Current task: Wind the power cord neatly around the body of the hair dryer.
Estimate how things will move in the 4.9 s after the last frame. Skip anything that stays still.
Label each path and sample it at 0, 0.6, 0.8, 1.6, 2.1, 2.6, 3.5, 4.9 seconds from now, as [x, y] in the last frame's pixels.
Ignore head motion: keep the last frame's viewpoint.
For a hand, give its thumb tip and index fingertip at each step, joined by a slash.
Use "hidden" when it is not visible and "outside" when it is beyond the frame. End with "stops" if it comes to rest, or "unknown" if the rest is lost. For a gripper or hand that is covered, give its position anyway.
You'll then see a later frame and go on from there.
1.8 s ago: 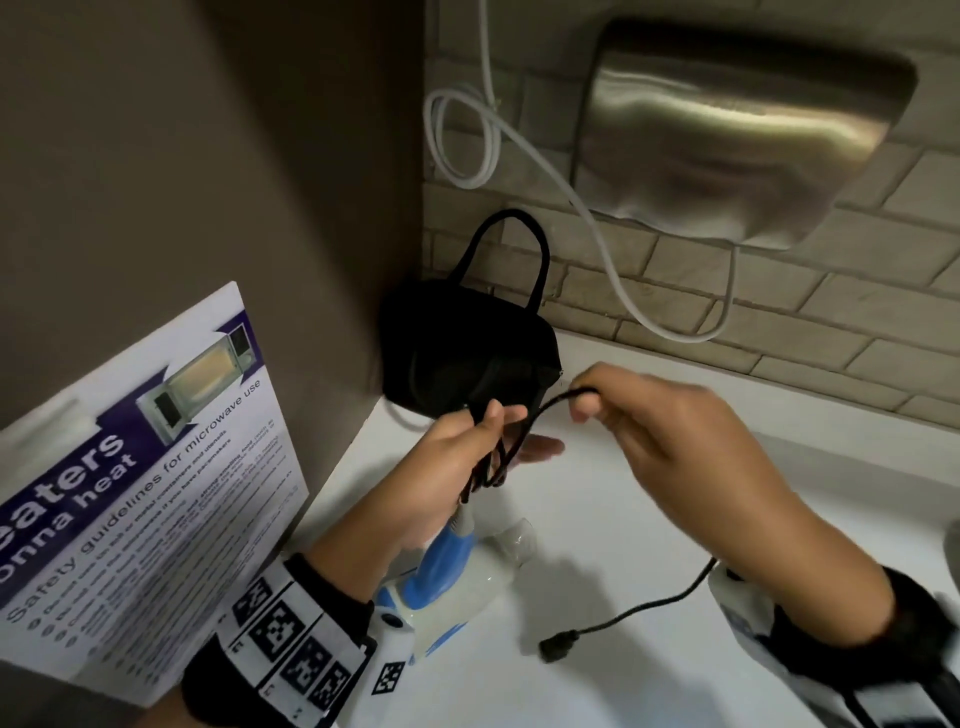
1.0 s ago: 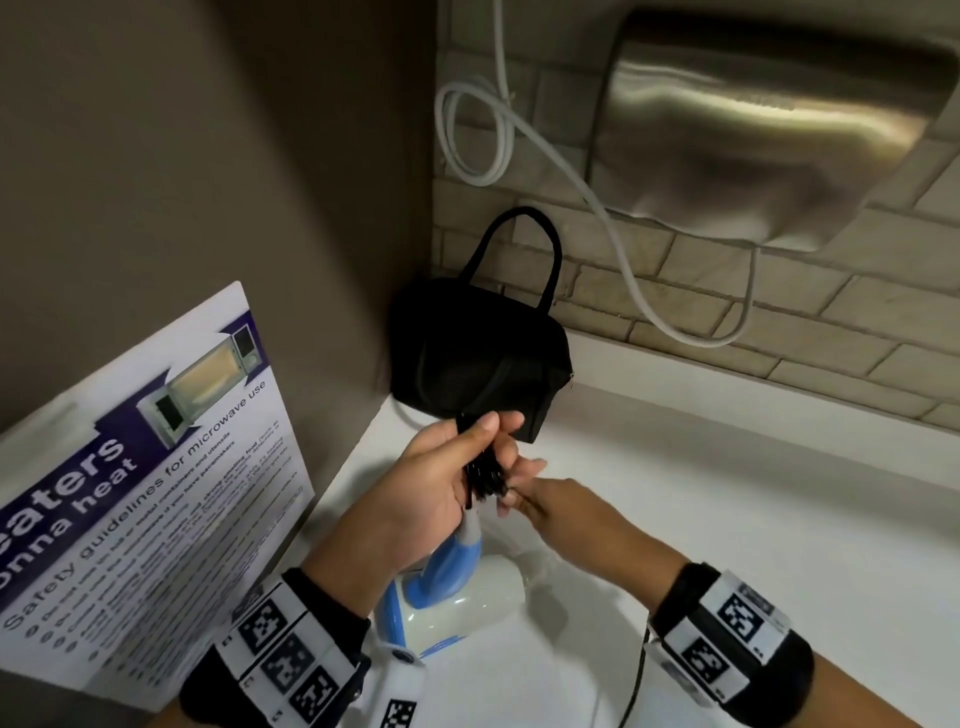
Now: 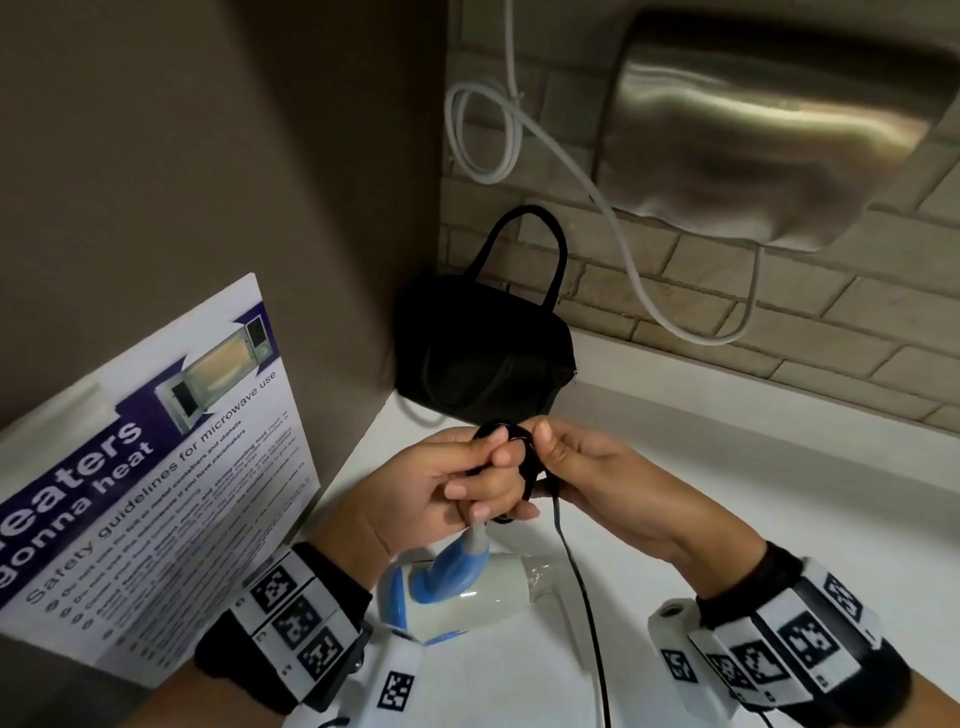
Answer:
white and blue hair dryer: [458, 590] [459, 597] [456, 603] [447, 598] [437, 606] [428, 593] [428, 595] [438, 609]
black power cord with plug: [521, 455] [525, 468] [531, 471] [512, 457] [500, 451] [444, 414] [440, 430] [485, 451]
left hand: [521, 425]/[514, 459] [502, 437]/[512, 470] [501, 438]/[514, 470] [480, 426]/[485, 463] [468, 422]/[471, 451] [411, 392]/[419, 407] [448, 398]/[461, 411] [464, 408]/[468, 441]
right hand: [536, 421]/[494, 449] [546, 431]/[529, 480] [553, 417]/[533, 459] [539, 412]/[528, 441] [546, 447]/[516, 452] [590, 544]/[559, 513] [476, 403]/[447, 389] [490, 406]/[480, 431]

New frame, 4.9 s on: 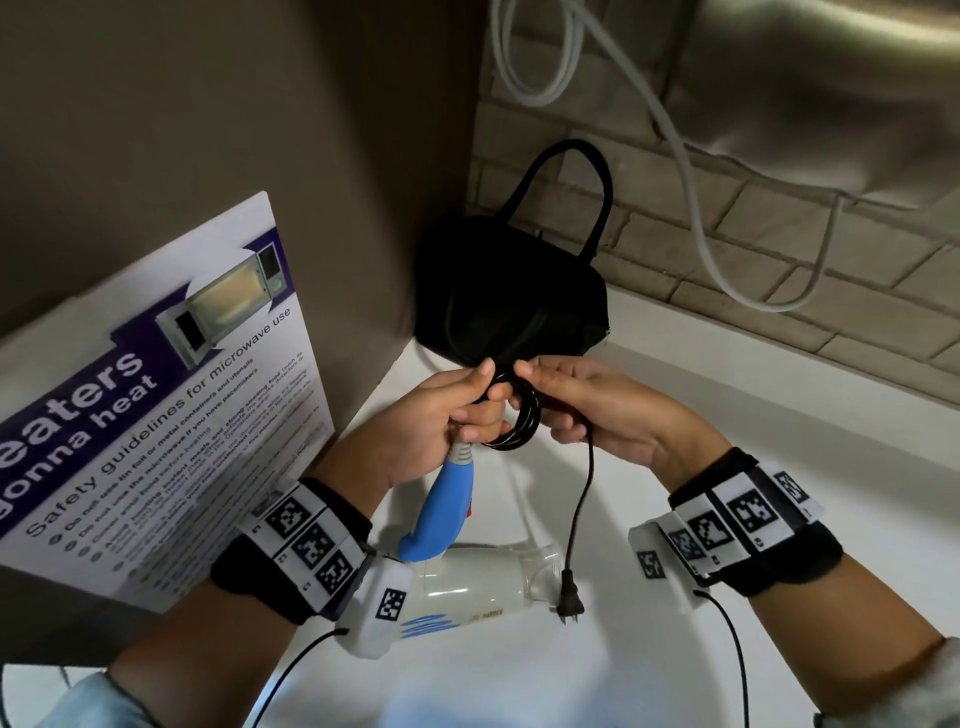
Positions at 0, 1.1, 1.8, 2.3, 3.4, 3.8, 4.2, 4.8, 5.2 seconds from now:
white and blue hair dryer: [453, 567] [439, 573] [445, 571] [450, 587] [443, 560] [451, 575] [449, 570] [450, 576] [453, 579]
black power cord with plug: [511, 410] [494, 399] [511, 398] [526, 410] [472, 379] [495, 396] [498, 395] [505, 398] [502, 402]
left hand: [491, 363]/[494, 398] [469, 369]/[454, 394] [484, 366]/[492, 398] [499, 376]/[519, 396] [438, 348]/[461, 384] [463, 356]/[483, 396] [467, 354]/[500, 373] [476, 358]/[507, 379] [469, 355]/[501, 381]
right hand: [521, 362]/[507, 388] [597, 453]/[590, 490] [563, 366]/[551, 361] [529, 390]/[513, 385] [678, 490]/[634, 475] [667, 494]/[644, 501] [627, 418]/[607, 417] [524, 398]/[516, 390] [526, 430]/[501, 405]

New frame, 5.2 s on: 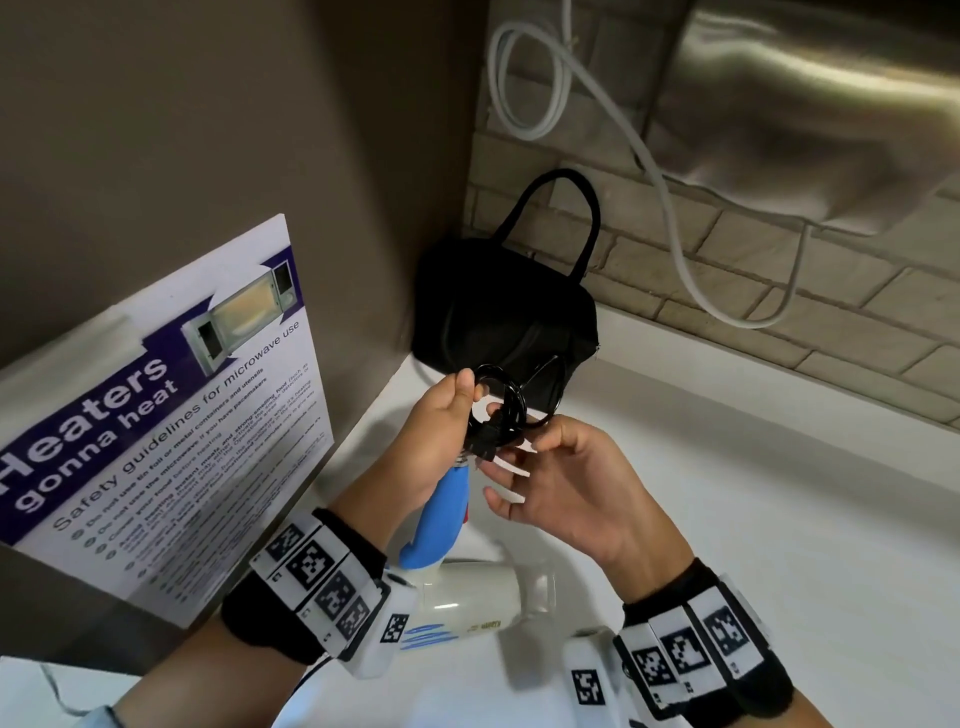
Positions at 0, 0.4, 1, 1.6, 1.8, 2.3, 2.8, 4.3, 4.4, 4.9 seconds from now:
white and blue hair dryer: [450, 582] [450, 582] [450, 583] [449, 589] [458, 597] [458, 593] [454, 597] [454, 606] stops
black power cord with plug: [498, 411] [491, 402] [484, 406] [508, 415] [529, 423] [521, 411] [501, 414] [514, 429] [518, 429] [510, 422]
left hand: [467, 367]/[497, 392] [457, 367]/[490, 383] [449, 366]/[472, 398] [477, 378]/[511, 391] [500, 383]/[514, 428] [484, 378]/[528, 399] [471, 372]/[502, 409] [490, 377]/[523, 415] [492, 377]/[516, 413] [480, 374]/[498, 405]
right hand: [521, 437]/[497, 414] [494, 483]/[501, 424] [581, 565]/[559, 570] [532, 481]/[526, 465] [526, 422]/[510, 434] [527, 428]/[518, 416] [582, 493]/[572, 526] [553, 482]/[523, 482] [549, 481]/[517, 483] [549, 460]/[520, 459]

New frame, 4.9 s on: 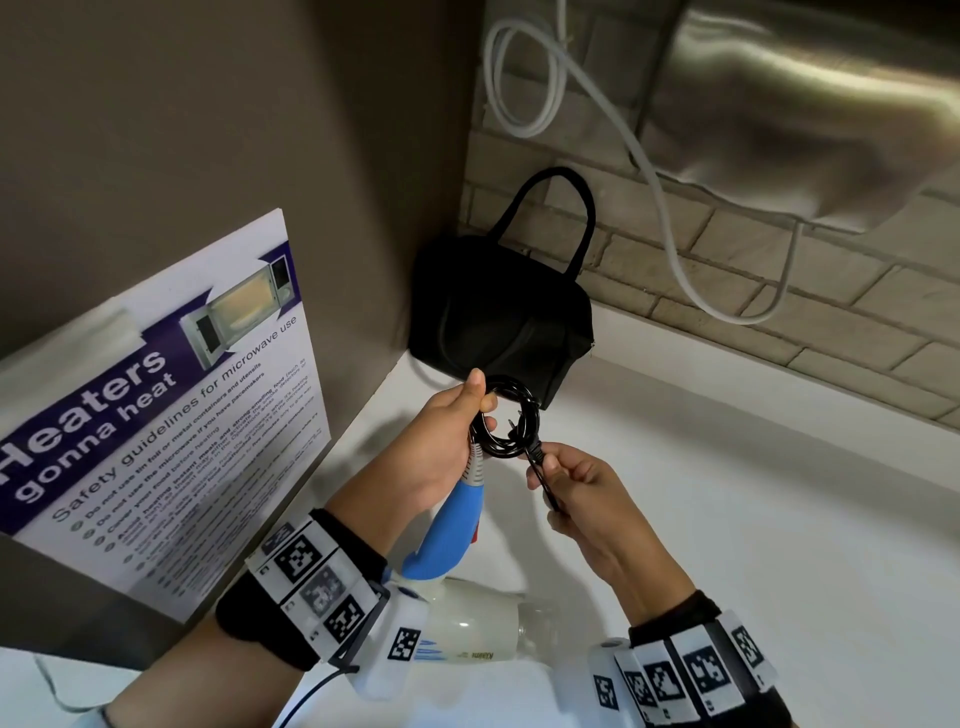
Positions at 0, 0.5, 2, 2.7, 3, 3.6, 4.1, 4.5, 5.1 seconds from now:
white and blue hair dryer: [454, 600] [455, 598] [457, 599] [459, 610] [457, 604] [459, 605] [458, 613] [460, 612] [457, 620]
black power cord with plug: [506, 417] [508, 417] [500, 413] [498, 411] [488, 406] [504, 417] [513, 421] stops
left hand: [476, 369]/[494, 400] [477, 371]/[505, 407] [475, 363]/[505, 394] [536, 399]/[524, 397] [517, 372]/[516, 381] [503, 357]/[524, 385] [510, 361]/[527, 397] [492, 356]/[514, 396] [487, 377]/[505, 380]
right hand: [545, 455]/[516, 453] [529, 441]/[504, 444] [555, 535]/[563, 537] [488, 472]/[476, 511] [513, 507]/[493, 533] [530, 473]/[514, 456] [524, 460]/[519, 440] [534, 461]/[521, 434] [551, 425]/[545, 386]

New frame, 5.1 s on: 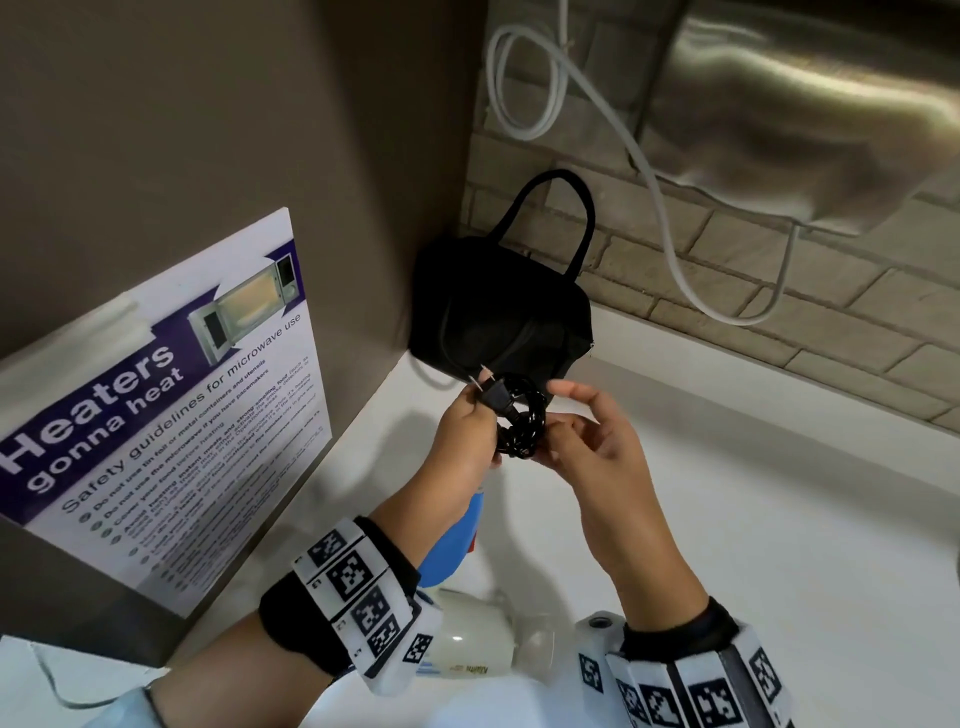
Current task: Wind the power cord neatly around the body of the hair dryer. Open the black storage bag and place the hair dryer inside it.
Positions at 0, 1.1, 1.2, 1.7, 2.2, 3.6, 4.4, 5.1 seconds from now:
white and blue hair dryer: [458, 615] [464, 623] [465, 624] [465, 642] [468, 641] [551, 670] stops
black power cord with plug: [518, 416] [550, 438] [544, 431] [563, 449] [554, 441] [611, 523] stops
black storage bag with handles: [499, 312] [499, 312] [499, 312] [499, 312] [499, 312] [499, 312] [499, 312] [485, 336]
left hand: [487, 376]/[505, 379] [541, 389]/[551, 416] [541, 388]/[545, 402] [574, 441]/[579, 420] [554, 410]/[561, 405] [558, 582]/[543, 562] [469, 542]/[470, 530] [429, 498]/[441, 490]
right hand: [551, 423]/[545, 384] [585, 367]/[587, 364] [584, 373]/[581, 361] [580, 365]/[580, 358] [579, 396]/[567, 387] [611, 531]/[596, 544] [511, 527]/[498, 503] [553, 346]/[544, 333]

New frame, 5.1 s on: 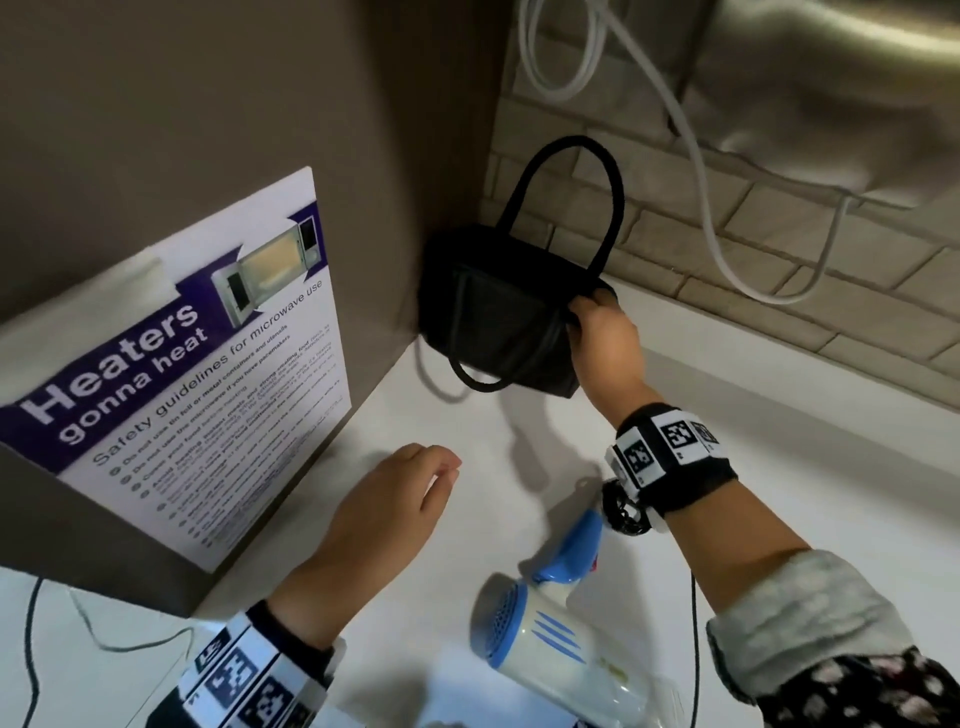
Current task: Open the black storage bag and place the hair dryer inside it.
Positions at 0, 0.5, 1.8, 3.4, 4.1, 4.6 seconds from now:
white and blue hair dryer: [562, 638] [562, 638] [562, 638] [562, 638] [592, 651] [613, 549]
black power cord with plug: [626, 507] [626, 507] [626, 507] [632, 512] [642, 507] [731, 453]
black storage bag with handles: [507, 311] [464, 443] [453, 464] [477, 449] stops
left hand: [448, 469]/[459, 463] [415, 392]/[412, 358] [413, 395]/[388, 441] [489, 465]/[513, 456] [565, 694]/[624, 615] [642, 611]/[669, 482]
right hand: [576, 322]/[567, 308] [554, 393]/[541, 382] [458, 395]/[452, 384] [646, 511]/[631, 493] [630, 518]/[630, 481] [656, 549]/[628, 454]

